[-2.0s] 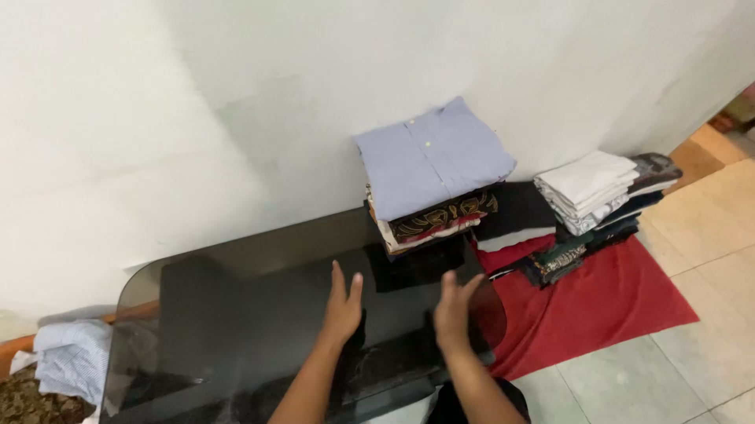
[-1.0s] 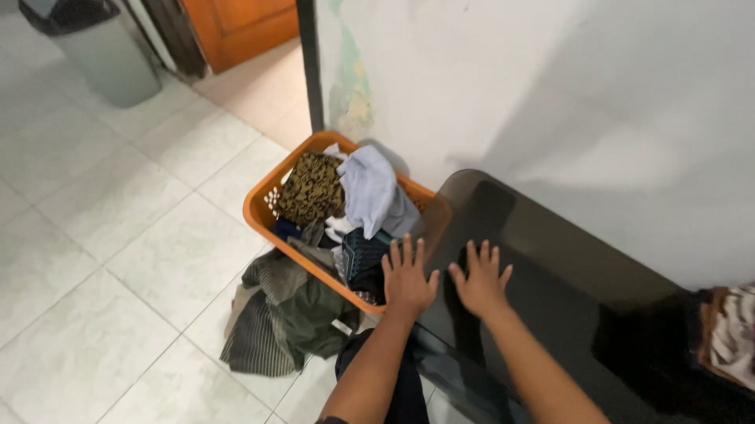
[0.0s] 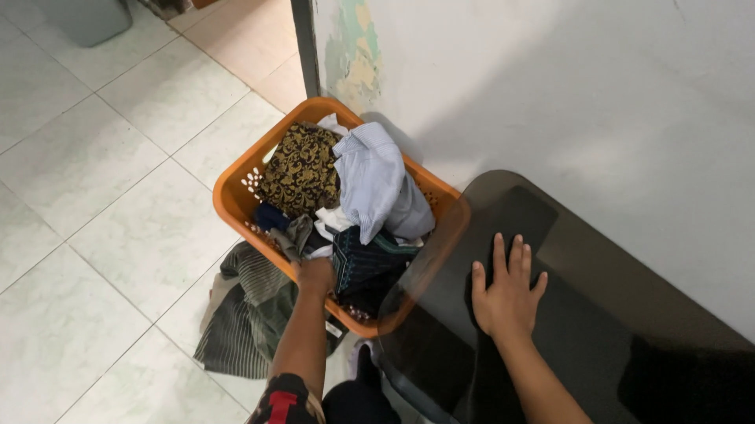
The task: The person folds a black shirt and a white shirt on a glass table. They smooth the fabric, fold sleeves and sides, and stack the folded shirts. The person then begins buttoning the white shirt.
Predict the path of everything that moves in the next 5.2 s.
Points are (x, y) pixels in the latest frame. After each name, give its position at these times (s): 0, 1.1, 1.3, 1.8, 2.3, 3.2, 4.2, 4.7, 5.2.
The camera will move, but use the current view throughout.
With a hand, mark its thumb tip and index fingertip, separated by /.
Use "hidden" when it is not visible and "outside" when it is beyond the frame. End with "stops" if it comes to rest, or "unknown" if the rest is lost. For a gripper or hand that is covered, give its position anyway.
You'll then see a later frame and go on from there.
black long-sleeved shirt: hidden (316, 242) (318, 240) (322, 237) (316, 206) (303, 195) (378, 243) (581, 374) (630, 421)
left hand: (325, 274)/(326, 279) (343, 257)/(328, 255) (347, 252)/(326, 257) (347, 245)/(343, 256) (295, 190)/(299, 197) (260, 201)/(265, 197) (334, 196)/(337, 177) (509, 287)/(499, 288) outside/(617, 394)
right hand: (477, 262)/(499, 238) (477, 263)/(500, 239) (477, 262)/(499, 237) (476, 264)/(499, 239) (480, 267)/(501, 241) (479, 264)/(501, 238) (549, 266)/(504, 255) (653, 393)/(651, 386) outside

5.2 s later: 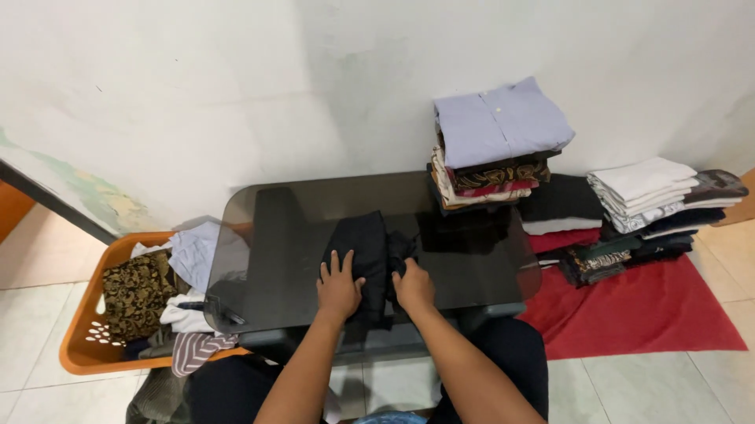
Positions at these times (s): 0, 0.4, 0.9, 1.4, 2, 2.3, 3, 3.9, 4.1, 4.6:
black long-sleeved shirt: (368, 259) (367, 256) (335, 269) (342, 271) (360, 254) (363, 247) (360, 246) (401, 232) (411, 207) (306, 115)
left hand: (362, 280)/(351, 252) (384, 276)/(356, 250) (283, 268)/(243, 265) (337, 249)/(343, 227) (313, 213)/(322, 197) (320, 193)/(325, 183) (348, 193)/(351, 179) (369, 221)/(336, 185) (384, 219)/(379, 215) (210, 127)/(226, 109)
right hand: (395, 274)/(405, 264) (391, 257)/(396, 247) (379, 233)/(372, 222) (375, 240)/(365, 222) (427, 205)/(414, 182) (425, 198)/(419, 178) (356, 243)/(365, 224) (438, 151)/(438, 139) (438, 93)/(435, 85) outside

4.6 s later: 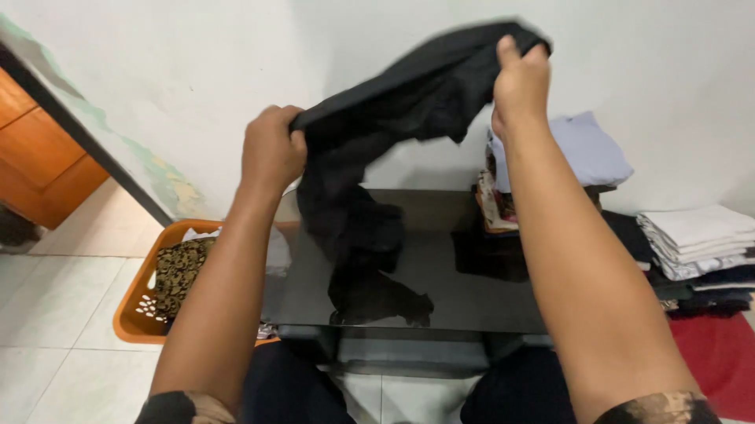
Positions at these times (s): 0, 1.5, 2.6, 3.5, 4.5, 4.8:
black long-sleeved shirt: (377, 135) (380, 192) (428, 206) (432, 211) (353, 254) (364, 262)
left hand: (292, 135)/(307, 121) (265, 99)/(278, 124) (353, 234)/(306, 209) (288, 185)/(289, 198) (264, 315)/(263, 319) (237, 311)/(238, 312)
right hand: (507, 35)/(509, 36) (458, 139)/(487, 124) (471, 37)/(481, 55) (614, 120)/(616, 112) (498, 291)/(497, 295) (494, 234)/(523, 209)

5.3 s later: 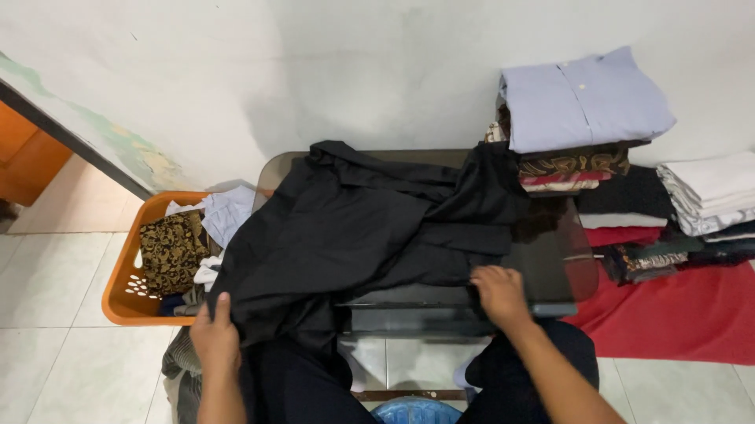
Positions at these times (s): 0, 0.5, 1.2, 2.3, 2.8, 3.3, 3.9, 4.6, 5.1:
black long-sleeved shirt: (360, 230) (396, 244) (360, 230) (364, 237) (365, 243) (349, 218) (357, 207) (356, 207) (349, 210)
left hand: (223, 295)/(225, 295) (284, 282)/(242, 267) (292, 213)/(273, 200) (264, 301)/(257, 300) (252, 334)/(242, 324) (217, 273)/(219, 279) (228, 205)/(232, 216) (274, 277)/(256, 294) (280, 256)/(296, 259)
right hand: (476, 281)/(471, 278) (534, 284)/(540, 276) (392, 186)/(410, 163) (500, 316)/(486, 281) (530, 285)/(519, 276) (513, 206)/(516, 207) (503, 210)/(512, 209) (326, 329)/(356, 330) (281, 331)/(337, 298)

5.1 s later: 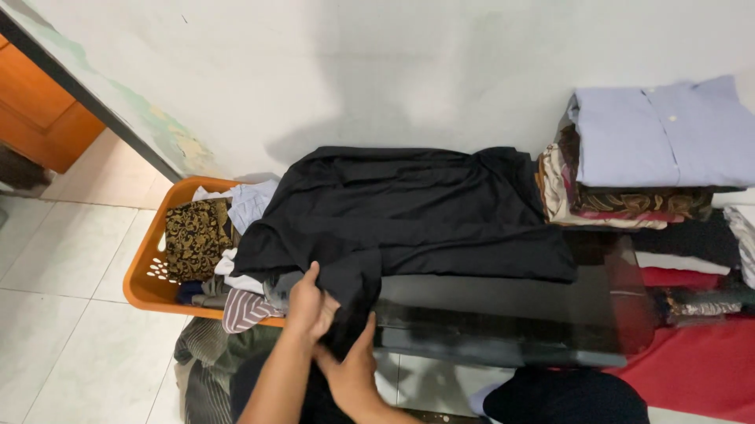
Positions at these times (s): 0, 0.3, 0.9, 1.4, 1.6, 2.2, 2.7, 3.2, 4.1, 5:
black long-sleeved shirt: (395, 221) (399, 219) (403, 219) (400, 213) (404, 211) (403, 212) (404, 214) (402, 215) (411, 246) (414, 258)
left hand: (317, 263)/(334, 269) (307, 243)/(324, 240) (298, 209)/(300, 213) (301, 243)/(301, 260) (302, 238)/(290, 208) (312, 238)/(307, 221) (309, 235)/(292, 218) (310, 236)/(293, 220) (334, 288)/(313, 260) (352, 197)/(347, 199)
right hand: (314, 347)/(373, 315) (378, 333)/(377, 325) (485, 291)/(486, 286) (491, 250)/(508, 230) (518, 239)/(550, 227) (601, 222)/(584, 199) (610, 241)/(590, 222) (560, 268)/(557, 249) (506, 289)/(530, 260) (505, 186)/(512, 179)

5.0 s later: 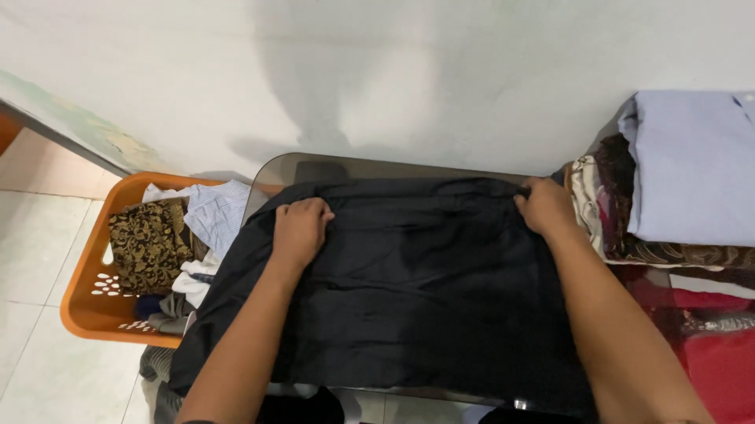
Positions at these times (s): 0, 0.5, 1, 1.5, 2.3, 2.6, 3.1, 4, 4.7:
black long-sleeved shirt: (407, 285) (413, 285) (400, 301) (384, 291) (402, 326) (415, 324) (418, 323) (409, 322) (420, 318)
left hand: (332, 215)/(326, 215) (317, 187)/(314, 188) (305, 163)/(303, 148) (199, 168)/(196, 178) (235, 364)/(236, 303) (228, 386)/(235, 320) (271, 253)/(252, 258) (305, 287)/(278, 261) (332, 296)/(312, 254)
right hand: (517, 197)/(526, 186) (547, 125)/(551, 131) (444, 138)/(440, 112) (518, 210)/(526, 202) (579, 273)/(580, 274) (570, 304)/(569, 272) (581, 264)/(595, 279) (524, 288)/(549, 263) (585, 355)/(602, 323)

